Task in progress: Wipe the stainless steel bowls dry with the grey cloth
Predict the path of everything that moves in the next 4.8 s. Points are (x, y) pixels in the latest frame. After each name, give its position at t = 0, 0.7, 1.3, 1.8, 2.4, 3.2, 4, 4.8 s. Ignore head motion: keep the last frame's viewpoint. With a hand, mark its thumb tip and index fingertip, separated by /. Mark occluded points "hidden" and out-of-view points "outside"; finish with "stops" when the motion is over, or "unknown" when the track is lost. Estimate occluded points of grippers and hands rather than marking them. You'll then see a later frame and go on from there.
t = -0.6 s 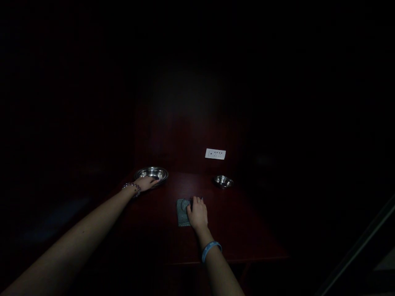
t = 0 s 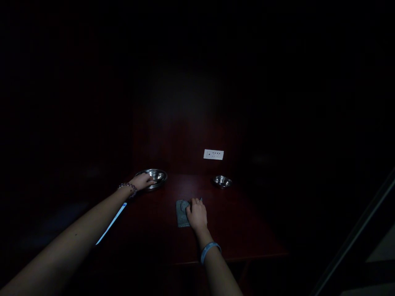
grey cloth: (184, 213) (184, 213) (188, 214) (188, 213) (193, 213) (195, 211) (196, 211) (221, 229)
medium stainless steel bowl: (152, 177) (152, 176) (181, 189) (175, 189) (177, 191) (180, 191) (180, 191) (191, 202)
left hand: (158, 181)/(151, 186) (156, 172)/(155, 174) (182, 201)/(183, 204) (177, 197)/(178, 198) (178, 199)/(179, 200) (180, 200)/(182, 200) (180, 202)/(183, 204) (188, 214)/(190, 218)
right hand: (190, 205)/(189, 203) (190, 205)/(189, 204) (202, 209)/(198, 204) (198, 210)/(196, 211) (209, 208)/(209, 205) (210, 209)/(212, 201) (188, 230)/(189, 212) (229, 238)/(222, 227)

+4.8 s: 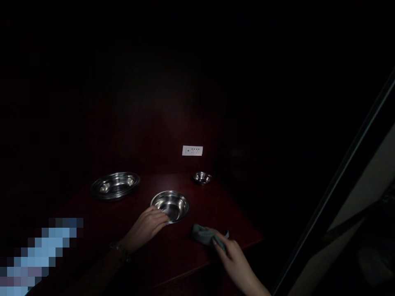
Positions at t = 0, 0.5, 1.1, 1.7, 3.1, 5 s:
grey cloth: (207, 236) (184, 194) (175, 183) (174, 184) (181, 187) (177, 197)
medium stainless steel bowl: (170, 206) (168, 206) (162, 195) (161, 193) (166, 197) (163, 195)
left hand: (167, 221)/(169, 225) (162, 208)/(158, 196) (159, 196)/(163, 196) (154, 196)/(157, 192) (158, 193)/(159, 191) (154, 189)/(157, 191)
right hand: (215, 239)/(207, 227) (185, 196)/(181, 189) (175, 188)/(172, 180) (173, 192)/(169, 190) (178, 189)/(178, 187) (173, 193)/(174, 191)

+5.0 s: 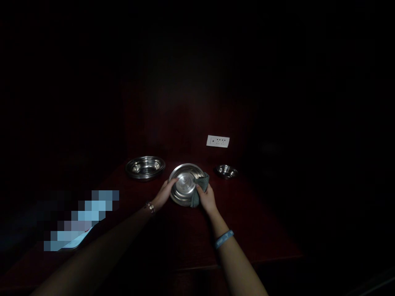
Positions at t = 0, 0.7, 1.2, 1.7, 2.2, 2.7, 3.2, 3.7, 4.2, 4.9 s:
medium stainless steel bowl: (186, 184) (189, 175) (188, 175) (187, 174) (188, 175) (190, 178) (191, 179) (189, 178) (189, 180) (193, 178)
left hand: (178, 177)/(180, 179) (183, 184)/(181, 175) (181, 182)/(179, 175) (180, 182)/(175, 172) (181, 182)/(176, 173) (181, 183)/(181, 177) (183, 183)/(182, 174) (186, 186)/(186, 177) (181, 179)/(182, 176) (189, 190)/(187, 177)

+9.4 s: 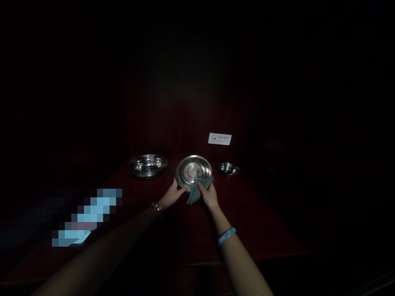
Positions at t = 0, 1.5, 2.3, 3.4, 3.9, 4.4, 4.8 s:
left hand: (188, 184)/(183, 171) (186, 183)/(182, 169) (191, 185)/(185, 171) (189, 181)/(185, 170) (190, 186)/(187, 173) (181, 173)/(184, 168) (189, 183)/(184, 170)

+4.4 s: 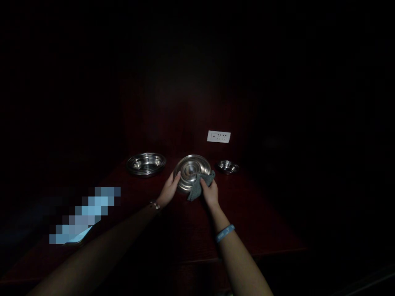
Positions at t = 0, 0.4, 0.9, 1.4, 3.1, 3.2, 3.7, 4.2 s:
grey cloth: (199, 185) (200, 185) (200, 185) (206, 181) hidden (230, 173) (200, 177) (200, 177)
left hand: (180, 171)/(183, 166) (189, 181)/(183, 168) (181, 175)/(180, 169) (179, 173)/(177, 169) (178, 173)/(178, 170) (179, 173)/(179, 171) stops

